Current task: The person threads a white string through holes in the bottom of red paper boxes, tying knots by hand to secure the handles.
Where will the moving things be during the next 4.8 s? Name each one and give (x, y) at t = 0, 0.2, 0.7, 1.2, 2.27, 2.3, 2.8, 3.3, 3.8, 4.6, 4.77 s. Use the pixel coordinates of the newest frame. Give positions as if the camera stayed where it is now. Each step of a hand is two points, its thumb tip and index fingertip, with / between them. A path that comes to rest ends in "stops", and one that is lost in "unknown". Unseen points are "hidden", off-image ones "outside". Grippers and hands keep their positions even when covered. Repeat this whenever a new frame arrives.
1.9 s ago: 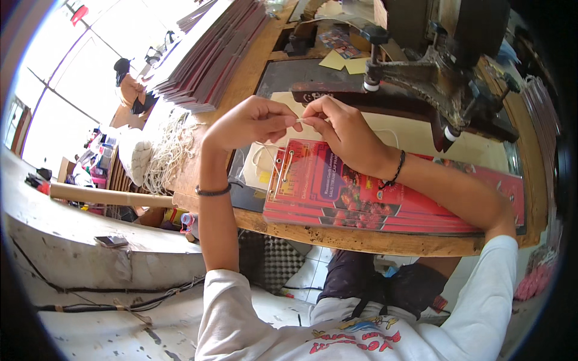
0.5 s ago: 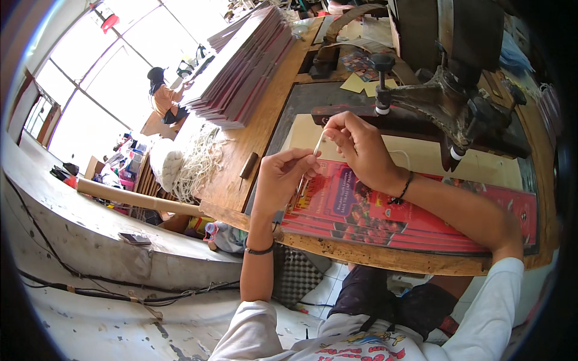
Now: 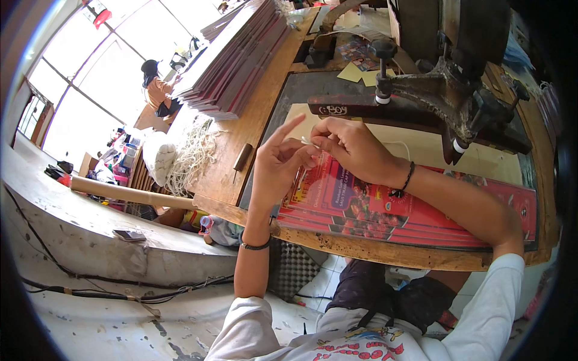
white string: (305, 153) (304, 155) (302, 151) (304, 153) (314, 143) (316, 142) (316, 143) (310, 149) (311, 153) (302, 161) (304, 161)
left hand: (310, 144)/(312, 135) (309, 146)/(309, 137) (302, 138)/(303, 138) (303, 142)/(311, 138) (313, 145)/(313, 136) (313, 145)/(313, 136) (313, 149)/(313, 139) (308, 145)/(309, 133) (308, 140)/(309, 136) (296, 137)/(294, 136) (300, 139)/(299, 137)
right hand: (317, 140)/(317, 137) (317, 142)/(315, 138) (315, 144)/(316, 135) (319, 146)/(310, 138) (322, 140)/(323, 136) (323, 140)/(323, 136) (322, 139)/(326, 133) (322, 142)/(325, 135) (317, 147)/(321, 139) (309, 156)/(311, 149) (309, 154)/(314, 150)

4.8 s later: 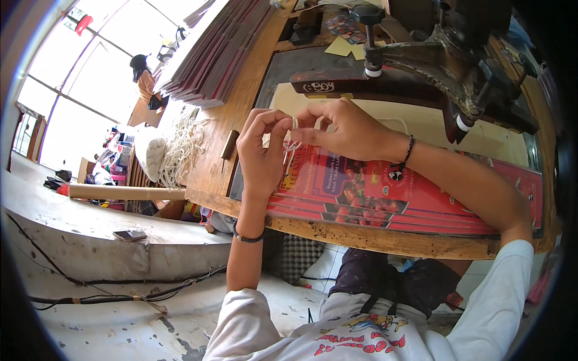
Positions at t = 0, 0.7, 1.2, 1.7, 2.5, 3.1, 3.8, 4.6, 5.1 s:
left hand: (286, 120)/(284, 119) (277, 117)/(277, 118) (287, 121)/(286, 113) (281, 120)/(282, 117) (269, 115)/(272, 114) (276, 117)/(279, 116) (290, 125)/(290, 118) stops

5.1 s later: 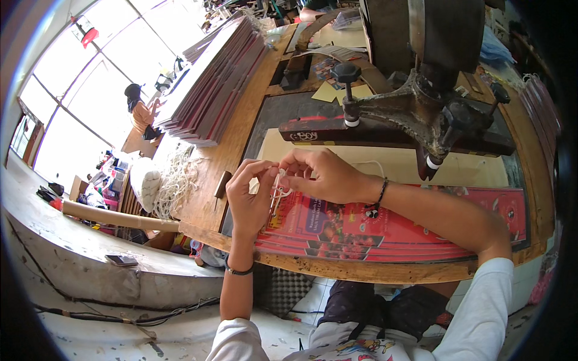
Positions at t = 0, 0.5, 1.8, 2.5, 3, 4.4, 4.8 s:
white string: (280, 190) (278, 189) (278, 191) (279, 191) (279, 192) (286, 198) (271, 214)
left hand: (275, 168)/(274, 165) (276, 168)/(274, 164) (277, 170)/(275, 166) (277, 171)/(274, 168) (277, 172)/(276, 168) (275, 168)/(274, 171) (259, 164)/(264, 172)
right hand: (284, 179)/(283, 171) (285, 179)/(287, 175) (285, 179)/(287, 177) (285, 179)/(288, 177) (286, 180)/(289, 177) (285, 187)/(284, 168) (292, 233)/(287, 205)

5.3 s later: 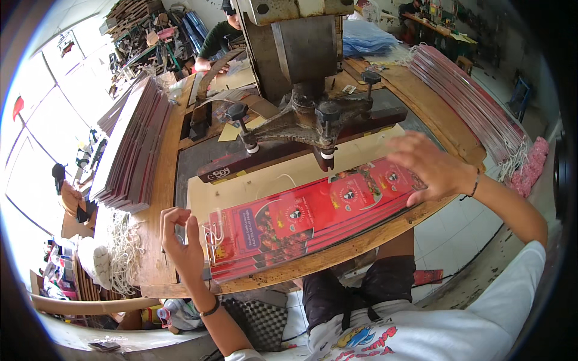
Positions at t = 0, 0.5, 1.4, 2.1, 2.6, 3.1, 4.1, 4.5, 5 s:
long red printed card: (327, 203) (328, 204) (336, 216) (330, 197) (320, 179) (323, 176) (315, 174) (317, 174) (312, 177)
white string: (278, 178) (278, 178) (278, 178) (185, 243) (165, 278) stops
left hand: (195, 217)/(188, 212) (267, 273)/(239, 226) (268, 280)/(251, 248) (154, 268)/(151, 261) (225, 250)/(202, 225) (220, 202)/(219, 197) (217, 194)/(215, 194) (218, 190)/(215, 191) (218, 193)/(214, 185)
right hand: (408, 206)/(392, 159) (419, 201)/(409, 149) (419, 212)/(408, 164) (442, 172)/(435, 153) (411, 154)/(403, 146) (410, 142)/(407, 139) (403, 134)/(412, 132) (399, 133)/(406, 129) (384, 147)/(380, 133)

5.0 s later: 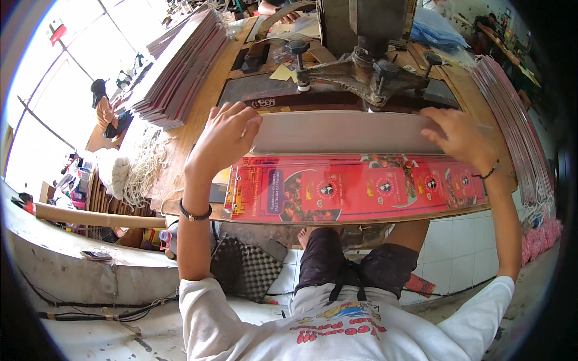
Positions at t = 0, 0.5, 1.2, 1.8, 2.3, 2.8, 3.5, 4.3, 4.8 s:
white string: (172, 193) (172, 193) (172, 193) (172, 193) (172, 193) (274, 185) (255, 233) (267, 215) (272, 219)
long red printed card: (357, 190) (357, 190) (357, 190) (357, 190) (357, 190) (357, 190) (343, 194) (382, 208) (382, 214)
left hand: (259, 120)/(257, 113) (277, 129)/(290, 111) (288, 130)/(292, 105) (218, 187)/(209, 157) (226, 168)/(222, 149) (281, 202)/(274, 200) (245, 220)/(242, 227) (289, 259)/(296, 252) (283, 238)/(289, 225)
right hand: (429, 129)/(429, 115) (418, 130)/(416, 122) (415, 127)/(415, 115) (443, 172)/(448, 143) (348, 220)/(334, 212) (277, 208)/(272, 200) (302, 152)/(282, 163) (301, 214)/(299, 201) (295, 220)/(291, 212)

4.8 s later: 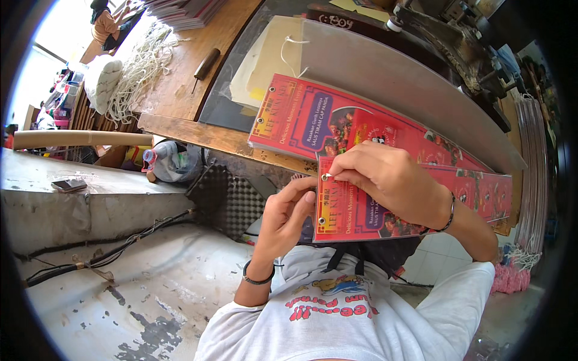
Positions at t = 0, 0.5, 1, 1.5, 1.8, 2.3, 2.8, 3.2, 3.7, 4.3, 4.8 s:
white string: (329, 176) (325, 177) (322, 179) (326, 181) (325, 180) (325, 183) (318, 173) (313, 170) (309, 176) (308, 186) (325, 190)
left hand: (310, 195)/(320, 179) (316, 192)/(319, 169) (317, 183)/(320, 173) (303, 185)/(302, 182) (305, 191)/(309, 181) (303, 186)/(307, 183) (261, 186)/(266, 184) (260, 192)/(265, 190) (266, 196)/(270, 196) (268, 198)/(271, 197) (308, 224)/(318, 201)
right hand: (344, 180)/(340, 167) (339, 181)/(336, 171) (336, 184)/(331, 174) (358, 183)/(352, 173) (358, 183)/(354, 173) (361, 183)/(356, 173) (388, 168)/(382, 157) (394, 171)/(391, 160) (357, 184)/(359, 172) (339, 179)/(333, 166) (353, 208)/(351, 200)

